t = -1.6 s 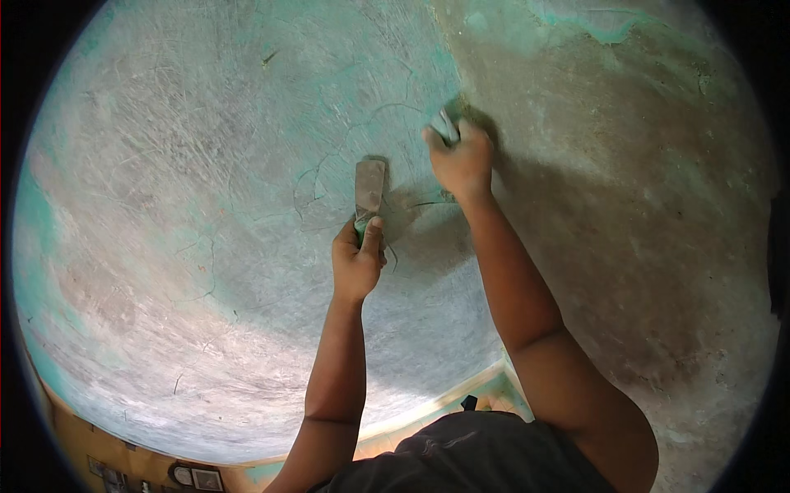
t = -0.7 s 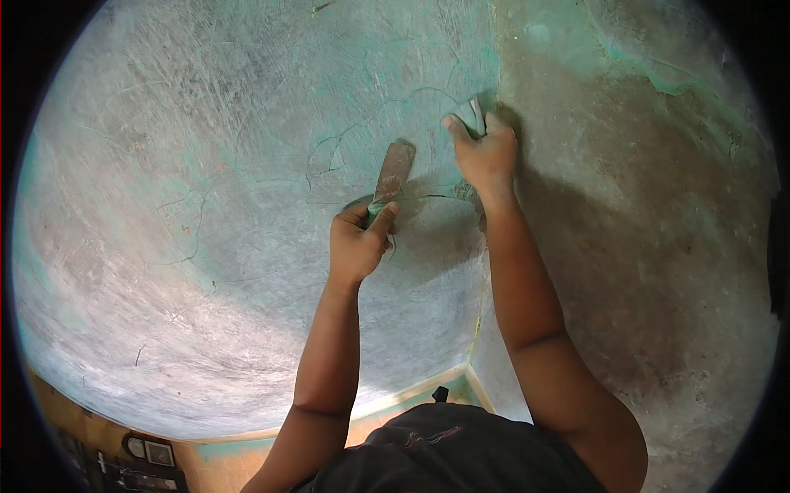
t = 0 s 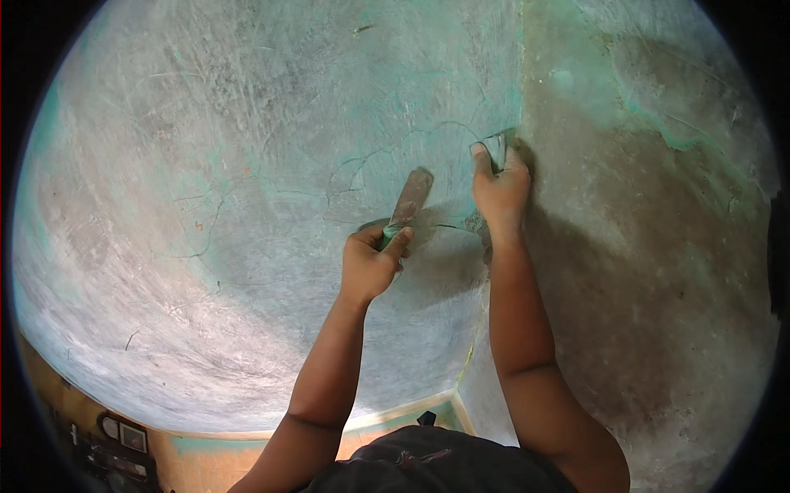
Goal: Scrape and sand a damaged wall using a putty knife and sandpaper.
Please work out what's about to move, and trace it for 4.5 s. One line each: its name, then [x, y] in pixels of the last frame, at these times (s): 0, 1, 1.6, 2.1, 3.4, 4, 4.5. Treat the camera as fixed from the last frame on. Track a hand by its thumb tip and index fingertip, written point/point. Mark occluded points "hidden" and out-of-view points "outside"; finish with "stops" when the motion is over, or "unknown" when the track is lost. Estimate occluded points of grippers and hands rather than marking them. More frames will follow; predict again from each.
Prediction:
putty knife with green handle: [405, 210] [407, 211] [402, 215] [368, 174] [371, 164] stops
folded gray sandpaper: [496, 150] [479, 117] [472, 115] [466, 115] [447, 121] [455, 71] [458, 73]
left hand: [410, 230]/[409, 243] [413, 230]/[408, 250] [404, 235]/[402, 251] [373, 198]/[373, 222] [377, 185]/[377, 209] stops
right hand: [475, 151]/[487, 161] [475, 120]/[475, 104] [465, 115]/[466, 103] [459, 116]/[465, 108] [441, 120]/[450, 111] [433, 77]/[464, 82] [442, 71]/[459, 69]

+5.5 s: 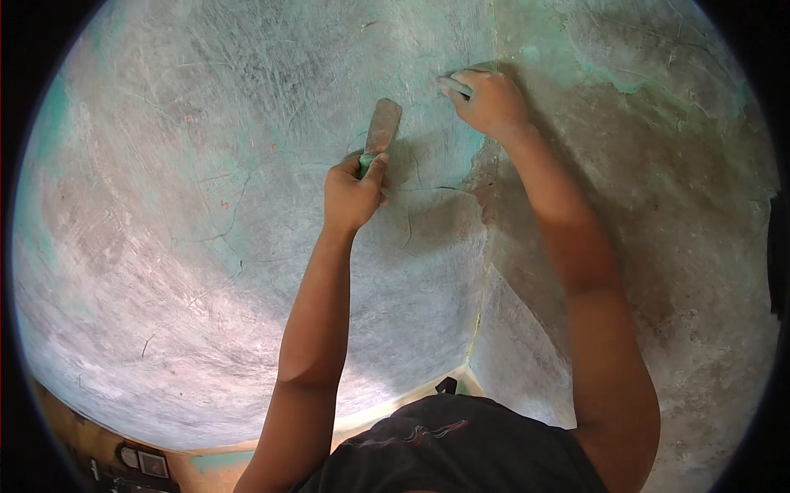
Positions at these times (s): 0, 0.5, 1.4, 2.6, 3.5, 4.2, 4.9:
putty knife with green handle: [378, 139] [377, 140] [410, 176] [411, 184] [385, 229] [394, 230] [386, 220]
folded gray sandpaper: [454, 86] [471, 93] [455, 157] [495, 165] [467, 182] [461, 183] [455, 181]
left hand: [385, 155]/[385, 174] [385, 158]/[382, 177] [415, 195]/[412, 210] [414, 203]/[412, 217] [391, 245]/[391, 256] [399, 244]/[400, 257] [393, 236]/[397, 247]
right hand: [449, 90]/[455, 81] [453, 106]/[461, 102] [460, 171]/[467, 142] [495, 167]/[495, 161] [461, 182]/[467, 177] [451, 185]/[455, 178] [449, 181]/[456, 179]

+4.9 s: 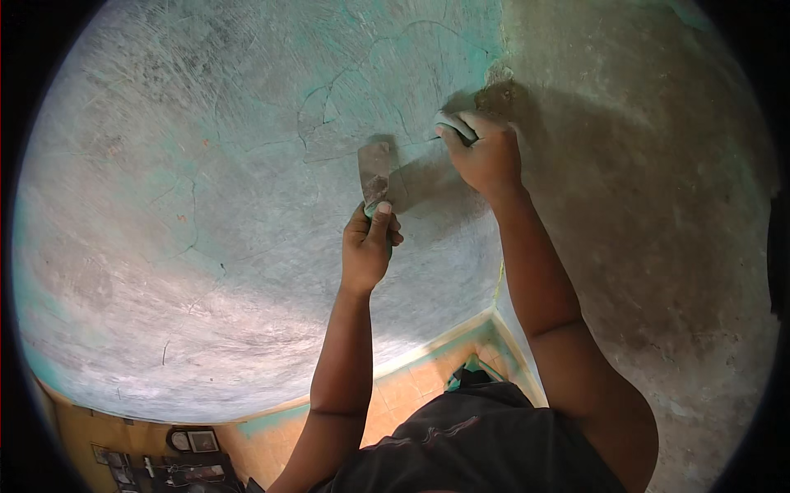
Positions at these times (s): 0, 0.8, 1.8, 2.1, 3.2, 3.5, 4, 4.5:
putty knife with green handle: [375, 184] [331, 176] [335, 172] [337, 171] [332, 170] [332, 166] [288, 178] [252, 228]
folded gray sandpaper: [456, 126] [373, 87] [359, 92] [359, 84] [364, 51] [353, 58] [326, 47] [184, 125]
left hand: [385, 203]/[393, 213] [343, 193]/[356, 206] [340, 190]/[352, 209] [341, 189]/[353, 208] [343, 189]/[354, 204] [343, 185]/[355, 199] [298, 193]/[318, 204] [265, 237]/[282, 238]
right hand: [448, 127]/[457, 123] [357, 101]/[381, 93] [339, 104]/[381, 104] [336, 92]/[377, 93] [339, 75]/[387, 70] [332, 77]/[383, 69] [306, 64]/[318, 40] [184, 146]/[176, 123]

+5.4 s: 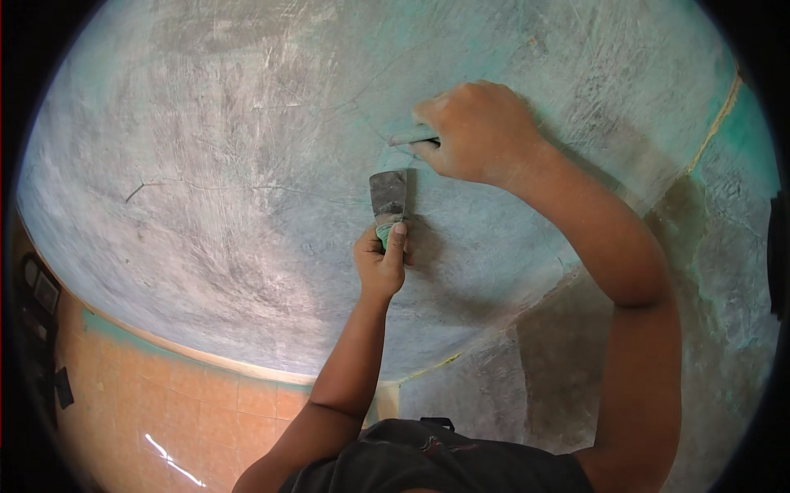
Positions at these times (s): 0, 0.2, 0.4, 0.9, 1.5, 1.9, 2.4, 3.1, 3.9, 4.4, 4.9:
putty knife with green handle: [389, 208] [389, 207] [393, 207] [391, 202] [394, 201] [391, 198] [392, 197] [388, 194] [362, 171] [360, 169] [369, 164]
folded gray sandpaper: [415, 138] [414, 141] [404, 141] [398, 142] [403, 141] [395, 133] [394, 133] [418, 104] [409, 50] [431, 26] outside
left hand: [399, 224]/[406, 228] [400, 222]/[405, 225] [402, 223]/[408, 225] [403, 218]/[410, 225] [403, 218]/[410, 231] [402, 215]/[410, 224] [405, 214]/[408, 229] [400, 213]/[403, 229] [372, 190]/[379, 199] [364, 190]/[374, 197] [379, 184]/[385, 194]
right hand: [425, 147]/[435, 128] [423, 142]/[435, 132] [423, 132]/[425, 127] [427, 134]/[424, 130] [426, 140]/[424, 132] [423, 130]/[422, 125] [417, 129]/[417, 121] [431, 125]/[438, 103] [400, 55]/[417, 31] [410, 36]/[455, 29] [444, 11]/[470, 0]

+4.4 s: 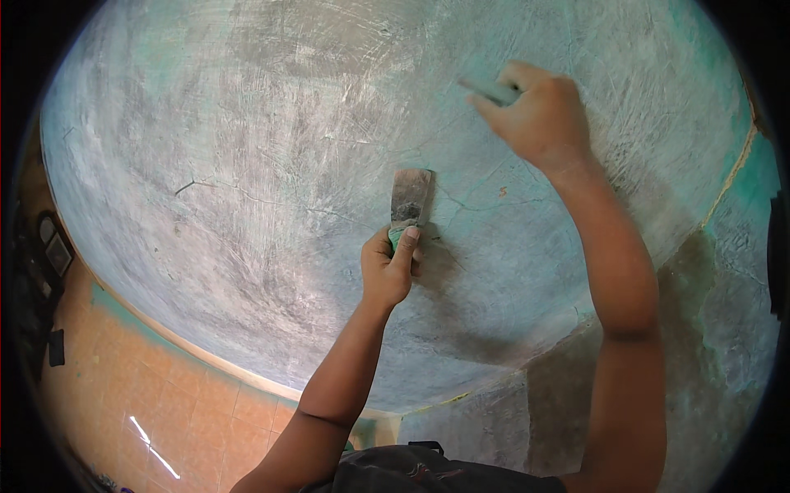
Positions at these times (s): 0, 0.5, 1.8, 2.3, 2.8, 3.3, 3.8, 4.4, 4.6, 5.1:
putty knife with green handle: [409, 208] [418, 205] [652, 127] [652, 102] [636, 74] [633, 76] stops
folded gray sandpaper: [490, 89] [518, 65] [676, 152] [688, 140] [677, 56] [675, 51] [681, 57] [683, 68] [676, 58] [718, 127]
left hand: [411, 228]/[417, 235] [426, 225]/[429, 234] [638, 143]/[648, 112] [638, 116]/[650, 84] [623, 90]/[632, 55] [621, 92]/[631, 60] stops
right hand: [471, 96]/[509, 95] [503, 77]/[524, 69] [673, 162]/[678, 151] [689, 153]/[691, 131] [685, 73]/[682, 44] [683, 74]/[678, 52] [689, 76]/[682, 58] [690, 80]/[683, 61] [686, 80]/[680, 68] [715, 131]/[717, 114]

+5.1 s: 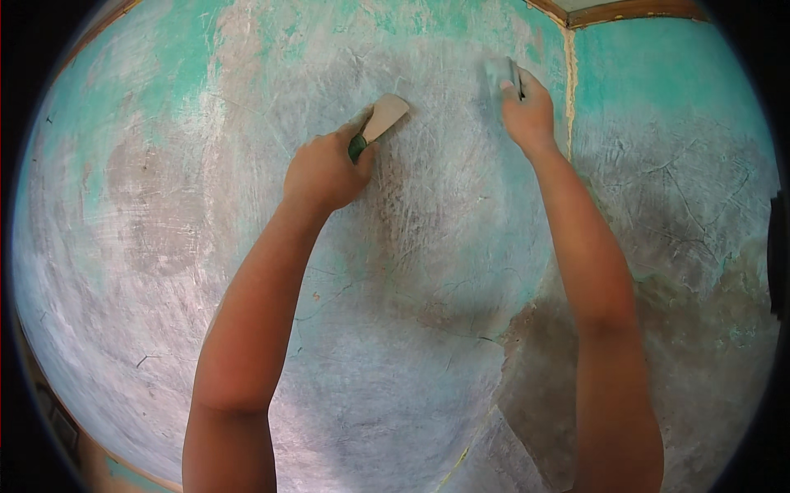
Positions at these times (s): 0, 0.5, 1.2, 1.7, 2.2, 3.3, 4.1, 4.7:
putty knife with green handle: [378, 123] [431, 137] [475, 141] [474, 140] [471, 137] [487, 131] [473, 131] [473, 137]
folded gray sandpaper: [504, 76] [523, 135] [563, 122] [544, 121] [543, 110] [549, 94] [509, 158] [507, 150]
left hand: [367, 151]/[365, 113] [420, 161]/[422, 120] [460, 157]/[468, 126] [455, 157]/[468, 125] [458, 157]/[466, 127] [469, 146]/[482, 115] [458, 153]/[460, 115] [463, 158]/[461, 124]
right hand: [501, 84]/[496, 64] [528, 125]/[521, 120] [565, 130]/[563, 115] [549, 128]/[544, 120] [554, 122]/[549, 116] [554, 109]/[546, 94] [510, 158]/[515, 143] [494, 159]/[514, 153]

